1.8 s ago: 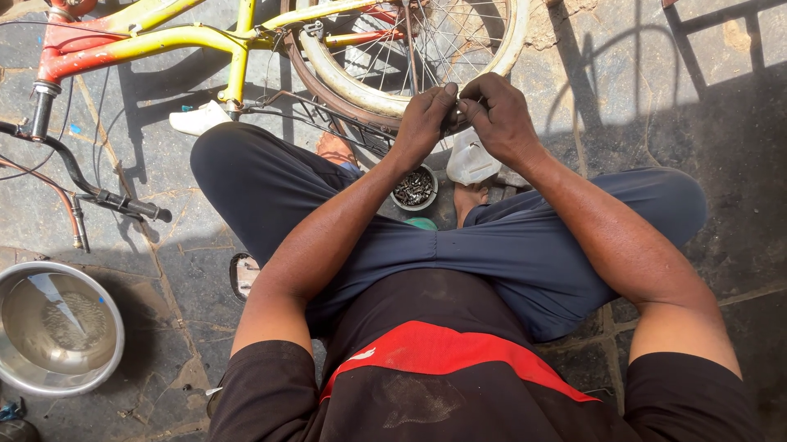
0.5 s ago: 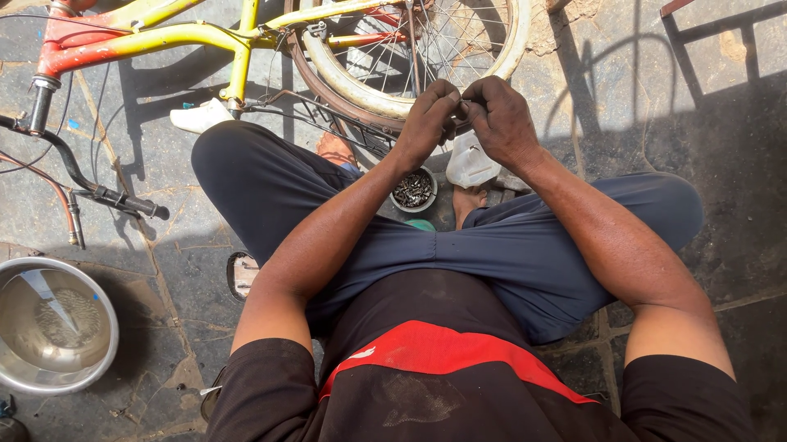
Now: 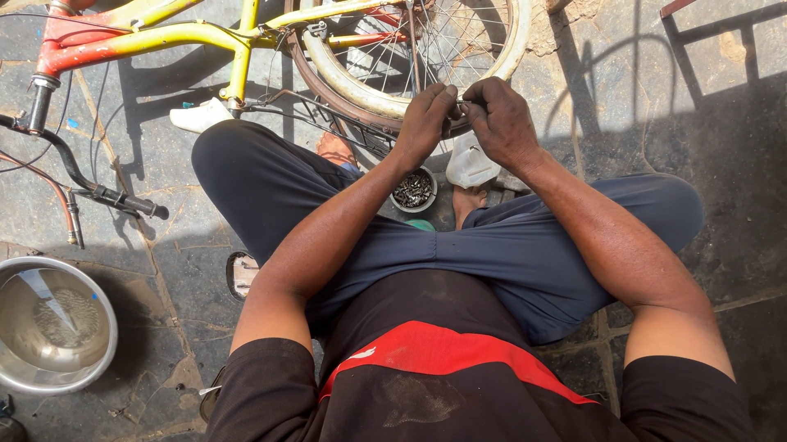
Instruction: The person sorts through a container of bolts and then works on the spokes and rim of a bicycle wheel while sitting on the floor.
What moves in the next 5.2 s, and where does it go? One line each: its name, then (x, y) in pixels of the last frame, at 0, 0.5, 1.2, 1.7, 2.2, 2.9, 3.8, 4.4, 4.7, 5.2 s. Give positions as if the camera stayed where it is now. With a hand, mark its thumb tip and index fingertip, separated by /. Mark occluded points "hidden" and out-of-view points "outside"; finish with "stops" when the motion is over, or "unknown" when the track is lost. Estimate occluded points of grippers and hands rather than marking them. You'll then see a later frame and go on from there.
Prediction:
left hand: (451, 87)/(455, 107) (442, 86)/(444, 94) (463, 100)/(469, 106) (448, 127)/(437, 116) (434, 79)/(439, 85) (445, 76)/(455, 77) (452, 79)/(462, 74) stops
right hand: (467, 105)/(472, 97) (462, 97)/(465, 88) (475, 104)/(477, 94) (499, 112)/(506, 107) unknown

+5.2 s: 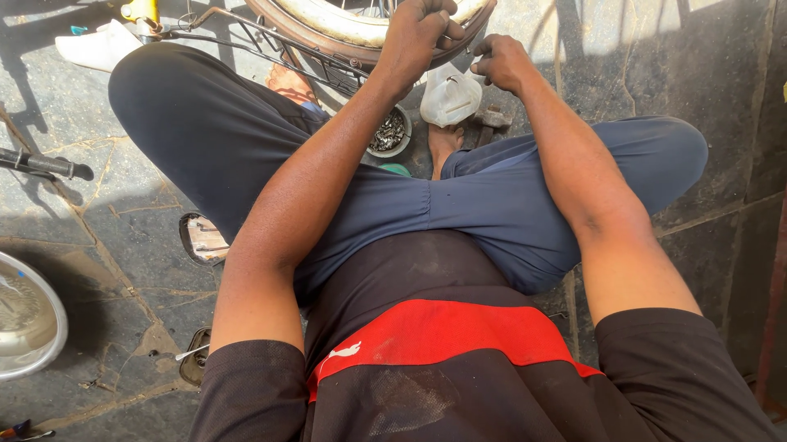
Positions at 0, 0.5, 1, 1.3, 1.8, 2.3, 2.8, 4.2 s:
yellow and red bicycle: (277, 22) (277, 22) (297, 33) (294, 50) (277, 50) (274, 46) (278, 53) (258, 80)
left hand: (442, 15)/(453, 6) (439, 15)/(452, 4) outside/(440, 15) (446, 28)/(432, 13) (440, 62)/(437, 51) (434, 47)/(426, 44) stops
right hand: (472, 65)/(476, 52) (470, 58)/(487, 28) (459, 63)/(472, 6) (455, 74)/(461, 20) (461, 73)/(458, 27) (459, 81)/(461, 50) (460, 83)/(447, 60) (452, 74)/(451, 31)

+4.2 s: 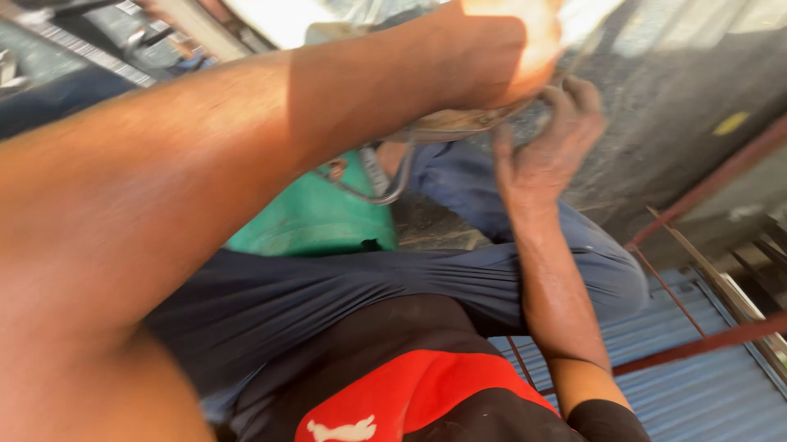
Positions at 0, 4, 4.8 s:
right hand: (507, 120)/(550, 89) (679, 26)/(672, 24) (572, 135)/(589, 116)

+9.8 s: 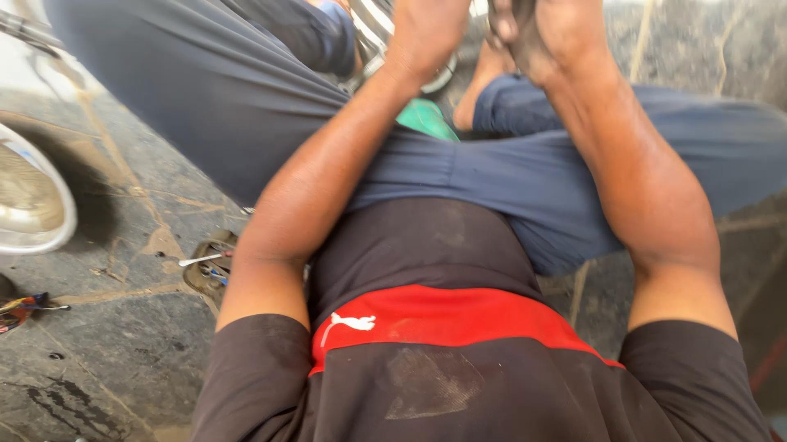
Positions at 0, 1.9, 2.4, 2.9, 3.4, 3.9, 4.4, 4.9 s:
gray container of bolts: (437, 74) (437, 74) (486, 75) (541, 76) (551, 36) (552, 83) (542, 98) (526, 124)
right hand: outside (473, 57)/(483, 41) (440, 53)/(446, 43) (577, 55)/(572, 27) (623, 19)/outside (589, 15)/(572, 21) (589, 33)/(582, 41) (543, 157)/(511, 136)

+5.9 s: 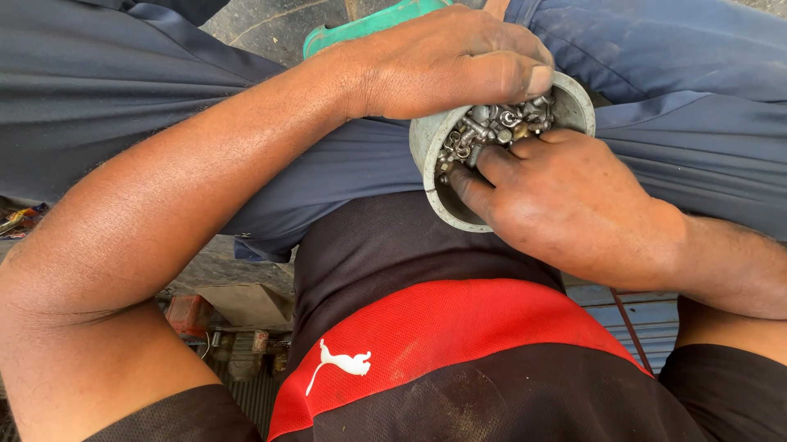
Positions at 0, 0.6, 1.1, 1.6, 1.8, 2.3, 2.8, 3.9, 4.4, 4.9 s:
gray container of bolts: (502, 147) (503, 153) (504, 151) (502, 149) (499, 148) (495, 148) (488, 146) (479, 155) stops
left hand: (531, 78)/(539, 72) (528, 91)/(537, 75) (532, 106)/(543, 77) (523, 98)/(535, 70) (519, 100)/(529, 71) (519, 97)/(526, 77) (511, 89)/(520, 82) (513, 99)/(503, 101) (503, 101)/(506, 90) (488, 100)/(504, 93)
right hand: (504, 202)/(470, 180) (500, 205)/(481, 188) (517, 212)/(506, 201) (514, 205)/(515, 196) (510, 202)/(513, 194) (505, 196)/(503, 189) (516, 198)/(509, 191) (503, 200)/(487, 186) (515, 201)/(507, 195) (545, 252)/(545, 222)

